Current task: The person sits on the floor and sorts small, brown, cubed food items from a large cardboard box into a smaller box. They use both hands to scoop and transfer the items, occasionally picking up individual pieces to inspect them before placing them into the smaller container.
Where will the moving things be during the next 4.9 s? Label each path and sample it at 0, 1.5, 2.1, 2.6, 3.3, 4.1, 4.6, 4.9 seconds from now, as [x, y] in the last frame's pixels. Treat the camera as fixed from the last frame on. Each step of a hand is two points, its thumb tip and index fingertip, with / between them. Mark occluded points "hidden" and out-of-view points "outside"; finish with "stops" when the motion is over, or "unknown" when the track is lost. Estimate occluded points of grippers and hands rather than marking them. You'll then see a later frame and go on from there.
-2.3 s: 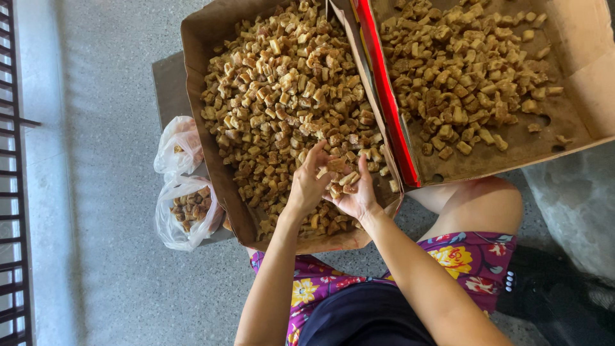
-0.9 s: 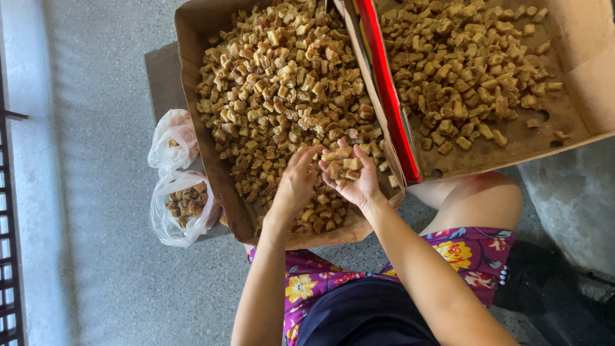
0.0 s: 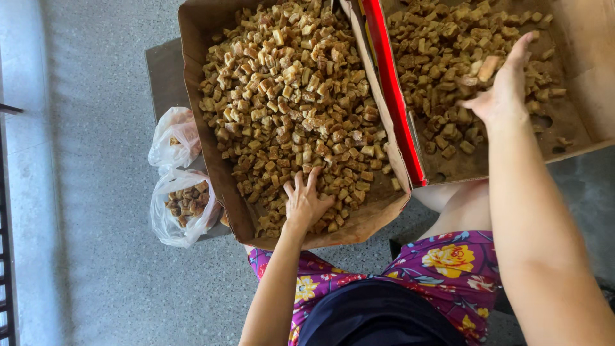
handful of brown food cubes: hidden [342, 165] [334, 175] [341, 170] [356, 167] [347, 166] [358, 165] [352, 162]
left hand: [332, 202]/[316, 167] [290, 150]/[287, 138] [293, 179]/[280, 161] [319, 160]/[320, 150] [306, 168]/[302, 152] [320, 160]/[323, 156] [311, 182]/[304, 167] [311, 192]/[305, 179]
right hand: [533, 37]/[512, 48] [361, 146]/[339, 143] [350, 150]/[322, 154] [363, 147]/[331, 149] [373, 143]/[352, 146] [366, 147]/[340, 143] [373, 144]/[353, 145] [372, 146]/[349, 139]

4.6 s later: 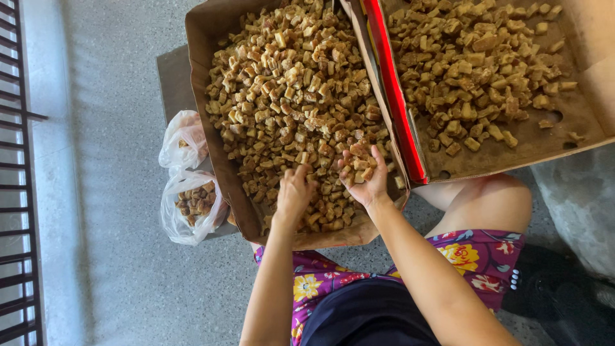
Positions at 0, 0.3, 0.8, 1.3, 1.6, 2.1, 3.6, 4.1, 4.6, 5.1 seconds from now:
handful of brown food cubes: [359, 165] [354, 163] [353, 164] [351, 164] [389, 131] [498, 59] hidden hidden hidden hidden
handful of brown food cubes: hidden hidden hidden hidden hidden hidden [347, 178] [367, 194] [368, 191] hidden
left hand: [314, 183]/[306, 168] [314, 192]/[309, 180] [341, 171]/[345, 147] [302, 173]/[292, 152] [326, 194]/[307, 171] [341, 172]/[326, 159] [336, 182]/[338, 170] [392, 157]/[387, 118] [357, 161]/[355, 144] [402, 171]/[390, 121]
right hand: [374, 145]/[355, 145] [373, 146]/[350, 140] [371, 146]/[344, 142] [369, 144]/[347, 144] [416, 110]/[391, 110] [541, 33]/[522, 40] [354, 165]/[347, 164] [365, 179]/[366, 183] [376, 181]/[389, 170] [375, 190]/[393, 176]

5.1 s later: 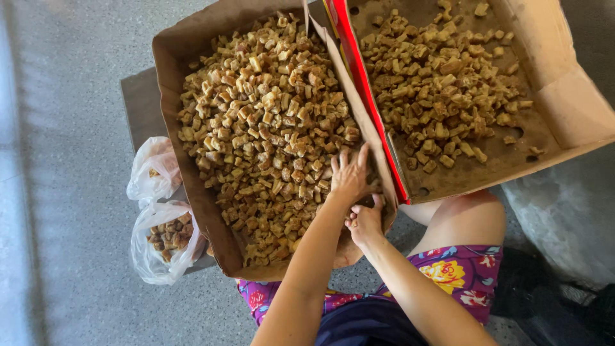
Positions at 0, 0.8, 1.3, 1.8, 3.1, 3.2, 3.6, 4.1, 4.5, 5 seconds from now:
handful of brown food cubes: hidden hidden [342, 184] [328, 190] [327, 183] [330, 183] [332, 180] [329, 181] [329, 187] [326, 192]
left hand: [379, 189]/[364, 141] [374, 204]/[362, 187] [308, 191]/[285, 163] [288, 191]/[272, 178] [290, 176]/[291, 167] [281, 177]/[280, 167] [307, 189]/[309, 168] [275, 189]/[271, 167] [317, 183]/[323, 162] [314, 163]/[320, 152]
right hand: [355, 208]/[371, 193] [390, 172]/[390, 167] [350, 160]/[342, 157] [343, 159]/[325, 158] [349, 159]/[322, 163] [353, 157]/[329, 166] [354, 157]/[334, 158] [346, 161]/[322, 159] [344, 162]/[320, 166] [339, 166]/[312, 169]

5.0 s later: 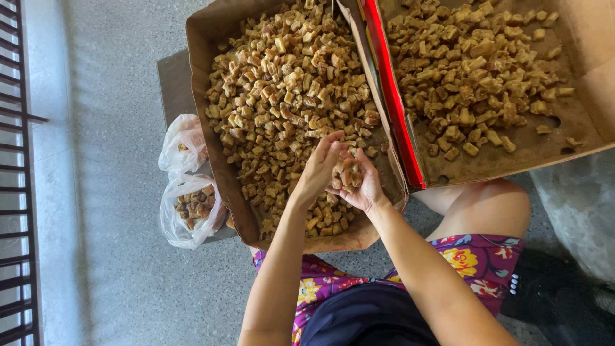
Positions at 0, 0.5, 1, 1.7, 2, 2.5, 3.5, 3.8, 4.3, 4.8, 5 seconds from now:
handful of brown food cubes: [347, 174] [353, 163] [348, 165] [348, 166] [349, 165] [444, 93] hidden hidden hidden hidden hidden
left hand: [336, 143]/[344, 133] [309, 181]/[296, 168] [294, 190]/[291, 176] [315, 176]/[313, 155] [335, 211]/[315, 183] [341, 211]/[322, 186] [307, 177]/[304, 170] [335, 161]/[330, 152] [293, 168]/[284, 152] [305, 174]/[301, 160] [319, 173]/[326, 162]
right hand: [361, 149]/[334, 151] [361, 148]/[354, 143] [365, 148]/[349, 144] [370, 145]/[346, 147] [366, 144]/[347, 146] [465, 56]/[451, 72] [352, 155]/[340, 156] [355, 155]/[329, 156] [358, 155]/[337, 152] [346, 162]/[327, 160] [346, 162]/[329, 168]

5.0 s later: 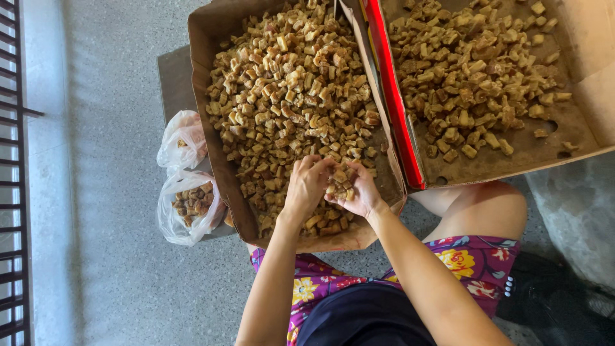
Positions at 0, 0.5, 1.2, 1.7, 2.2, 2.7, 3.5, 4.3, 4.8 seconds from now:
handful of brown food cubes: [340, 181] [336, 184] [337, 183] [341, 178] [343, 177] [341, 176] [358, 167] [359, 168] [351, 170]
small brown food piece: hidden hidden [310, 167] [287, 181] [249, 200] hidden hidden hidden hidden
left hand: [323, 171]/[330, 161] [312, 163]/[315, 161] [304, 169]/[311, 164] [276, 185]/[279, 180] [243, 207]/[241, 203] [300, 179]/[298, 170] [243, 178]/[240, 168] [316, 189]/[306, 177] [333, 177]/[332, 162]
right hand: [349, 161]/[333, 167] [343, 160]/[323, 159] [351, 157]/[324, 160] [355, 154]/[331, 154] [356, 152]/[334, 154] [356, 152]/[331, 154] [380, 148]/[359, 148] [384, 147]/[358, 144] [374, 148]/[349, 144]

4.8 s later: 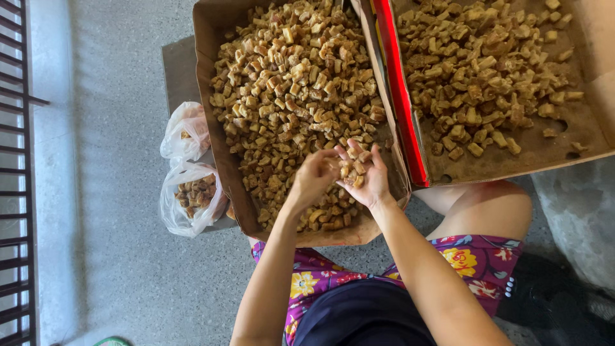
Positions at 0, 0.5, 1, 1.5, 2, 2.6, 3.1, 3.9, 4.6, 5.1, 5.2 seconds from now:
handful of brown food cubes: [353, 167] [354, 171] [359, 165] [514, 60] hidden hidden hidden hidden hidden hidden hidden
left hand: [334, 174]/[333, 159] [330, 165]/[335, 155] [333, 220]/[317, 187] [381, 209]/[373, 162] [354, 193]/[346, 165] [344, 154]/[350, 149] [332, 224]/[304, 194] [339, 165]/[331, 157] [335, 168]/[332, 162] [350, 170]/[345, 157] [346, 164]/[341, 152]
right hand: [376, 146]/[350, 141] [374, 146]/[350, 145] [374, 137]/[355, 142] [573, 51]/[532, 53] [383, 124]/[380, 124] [368, 152]/[346, 152] [370, 150]/[346, 144] [349, 163]/[346, 153] [351, 158]/[341, 164] [371, 148]/[344, 147] [369, 147]/[344, 147]

